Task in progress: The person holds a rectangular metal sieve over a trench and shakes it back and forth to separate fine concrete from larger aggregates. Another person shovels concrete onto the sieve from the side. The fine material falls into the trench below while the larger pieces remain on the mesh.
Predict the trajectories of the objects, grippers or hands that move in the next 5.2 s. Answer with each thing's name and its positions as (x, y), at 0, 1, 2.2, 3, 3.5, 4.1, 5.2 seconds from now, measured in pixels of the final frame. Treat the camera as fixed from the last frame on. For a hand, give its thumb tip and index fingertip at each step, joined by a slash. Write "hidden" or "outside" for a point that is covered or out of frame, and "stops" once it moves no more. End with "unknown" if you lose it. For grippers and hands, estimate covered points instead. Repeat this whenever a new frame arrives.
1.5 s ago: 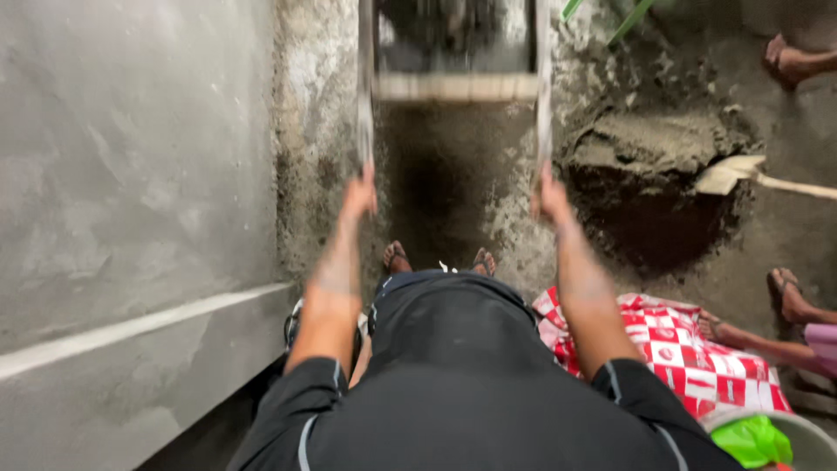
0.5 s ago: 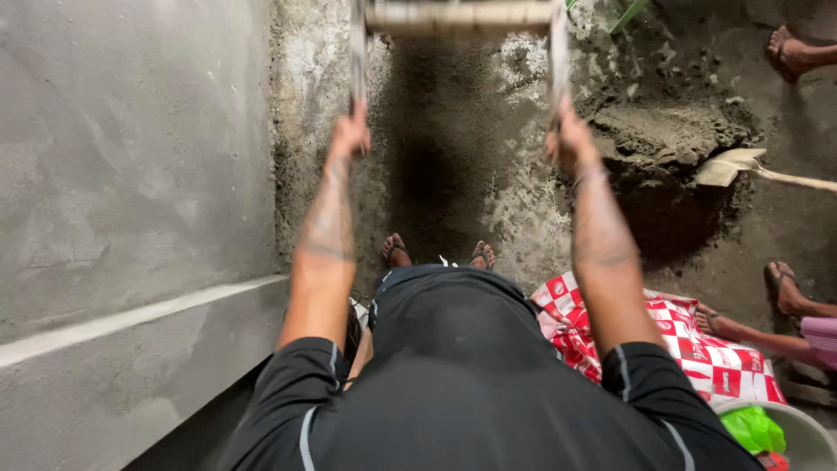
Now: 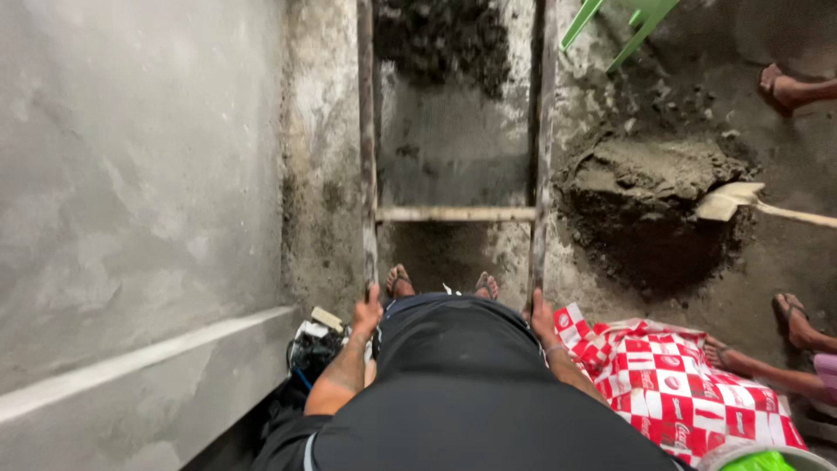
wood-framed mesh sieve: (456, 124) (455, 121) (458, 74) (458, 120) (464, 82) (463, 88) (415, 102)
left hand: (382, 278)/(387, 318) (381, 275)/(388, 308) (382, 186)/(387, 231) (382, 259)/(392, 303) (379, 197)/(388, 236) (383, 198)/(389, 241) (334, 220)/(336, 246)
right hand: (534, 280)/(515, 316) (529, 275)/(511, 306) (537, 196)/(529, 219) (532, 260)/(523, 277) (549, 191)/(532, 235) (541, 201)/(527, 237) (462, 242)/(470, 259)

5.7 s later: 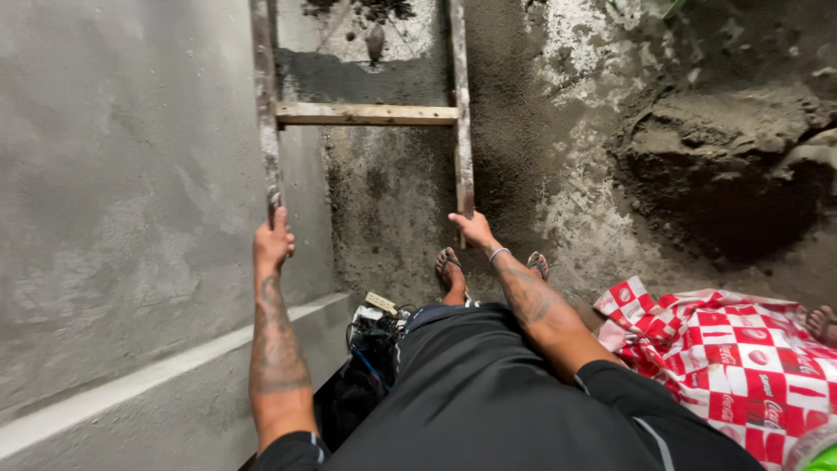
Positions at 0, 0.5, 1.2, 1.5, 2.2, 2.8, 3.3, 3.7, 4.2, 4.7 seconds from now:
wood-framed mesh sieve: (366, 72) (637, 55) (493, 59) (501, 64) (504, 70) (509, 71) (499, 67) (511, 64) (503, 66) (509, 68)
left hand: (286, 204)/(294, 227) (512, 246)/(518, 251) (422, 219)/(410, 223) (453, 232)/(442, 236) (447, 244)/(443, 245) (450, 238)/(444, 241) (440, 230)/(434, 234) (452, 229)/(445, 234) stops
right hand: (438, 212)/(449, 217) (705, 236)/(713, 251) (542, 225)/(550, 237) (563, 226)/(572, 233) (564, 241)/(571, 241) (577, 231)/(584, 238) (568, 223)/(576, 230) (579, 222)/(588, 231) (573, 217)/(580, 227) (577, 218)/(587, 226)

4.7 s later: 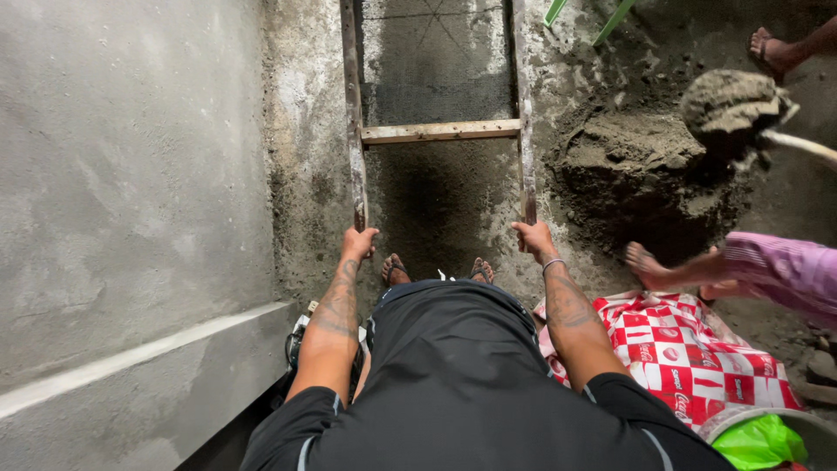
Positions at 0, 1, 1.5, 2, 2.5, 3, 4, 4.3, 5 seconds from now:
wood-framed mesh sieve: (438, 76) (436, 79) (425, 88) (439, 81) (435, 75) (433, 62) (428, 43) (428, 51) (433, 27)
left hand: (386, 230)/(379, 235) (386, 232)/(379, 236) (377, 235)/(370, 241) (388, 226)/(384, 236) (365, 204)/(376, 236) (364, 191)/(377, 233) (356, 144)/(363, 195) (355, 186)/(366, 233) (342, 111)/(356, 147)
right hand: (504, 222)/(513, 229) (505, 225)/(512, 233) (494, 231)/(501, 238) (506, 222)/(512, 231) (505, 218)/(512, 237) (521, 176)/(506, 217) (550, 127)/(515, 165) (531, 168)/(508, 211) (542, 108)/(531, 141)

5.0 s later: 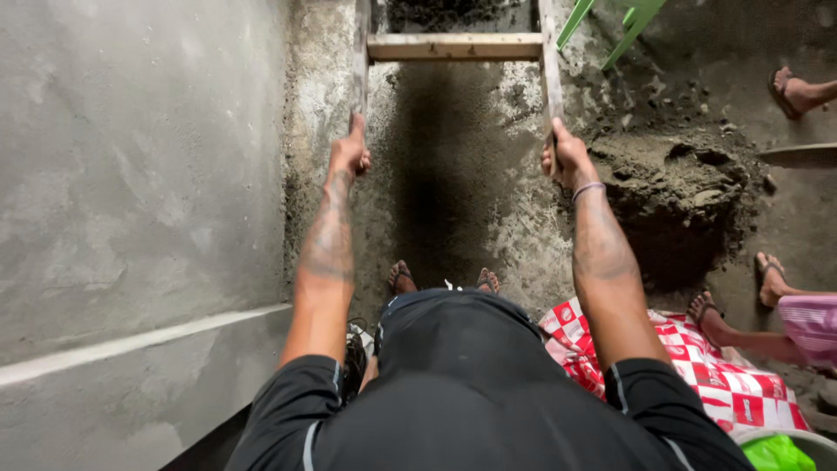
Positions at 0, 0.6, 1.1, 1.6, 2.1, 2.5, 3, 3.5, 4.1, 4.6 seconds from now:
wood-framed mesh sieve: (455, 37) (449, 86) (450, 92) (452, 53) (451, 110) (451, 47) (449, 106) (452, 31) (450, 102) (448, 53)
left hand: (366, 110)/(375, 147) (375, 211)/(383, 252) (378, 233)/(382, 265) (378, 149)/(381, 194) (381, 265)/(387, 299) (377, 140)/(382, 188) (379, 260)/(386, 295) (361, 110)/(375, 151) (378, 231)/(387, 275) (370, 178)/(378, 220)
right hand: (553, 116)/(542, 147) (527, 211)/(514, 249) (526, 233)/(515, 258) (540, 148)/(532, 184) (531, 259)/(511, 298) (542, 135)/(526, 177) (532, 253)/(510, 290) (557, 106)/(544, 137) (527, 228)/(519, 259) (540, 168)/(522, 209)

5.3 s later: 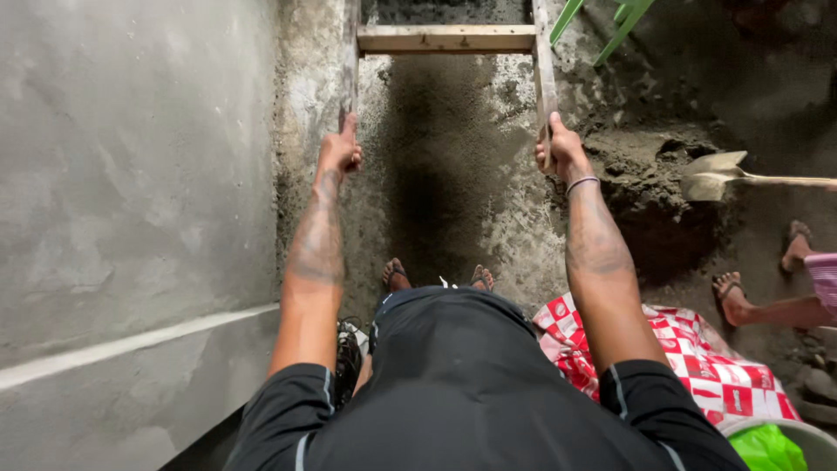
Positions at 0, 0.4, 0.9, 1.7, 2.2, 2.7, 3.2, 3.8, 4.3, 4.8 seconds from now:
wood-framed mesh sieve: (447, 29) (445, 102) (451, 35) (451, 40) (447, 110) (449, 33) (446, 107) (446, 68) (446, 63) (446, 85)
left hand: (366, 106)/(370, 150) (372, 261)/(383, 298) (364, 116)/(372, 156) (372, 129)/(378, 173) (372, 265)/(385, 301) (362, 105)/(370, 152) (393, 266)/(388, 289) (374, 202)/(381, 231) (382, 189)/(368, 201) (377, 244)/(384, 280)
right hand: (552, 112)/(540, 139) (525, 253)/(505, 290) (552, 115)/(541, 145) (552, 119)/(537, 148) (529, 258)/(507, 294) (560, 97)/(544, 132) (522, 248)/(505, 285) (535, 195)/(519, 224) (531, 179)/(522, 214) (525, 242)/(508, 278)

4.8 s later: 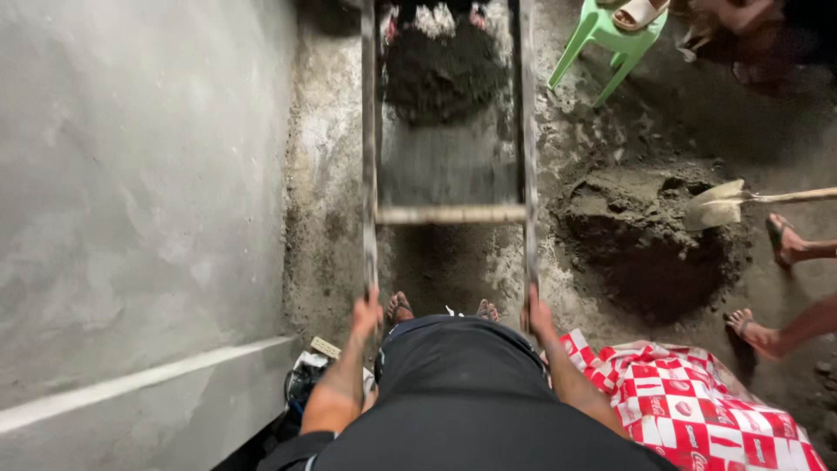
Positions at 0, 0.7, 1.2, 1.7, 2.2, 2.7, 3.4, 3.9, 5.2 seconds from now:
wood-framed mesh sieve: (450, 131) (452, 79) (444, 137) (449, 110) (446, 132) (450, 126) (458, 85) (450, 152) (446, 88)
left hand: (382, 282)/(388, 318) (383, 184)/(387, 224) (377, 280)/(387, 322) (374, 225)/(381, 256) (377, 257)/(385, 293) (376, 258)/(385, 287) (362, 147)/(381, 189) (379, 292)/(390, 334) (362, 149)/(369, 178)
right hand: (528, 280)/(512, 317) (556, 165)/(536, 200) (526, 277)/(511, 314) (535, 218)/(524, 253) (530, 253)/(514, 284) (534, 255)/(518, 288) (564, 138)/(549, 169) (533, 289)/(513, 324) (548, 144)/(541, 165)

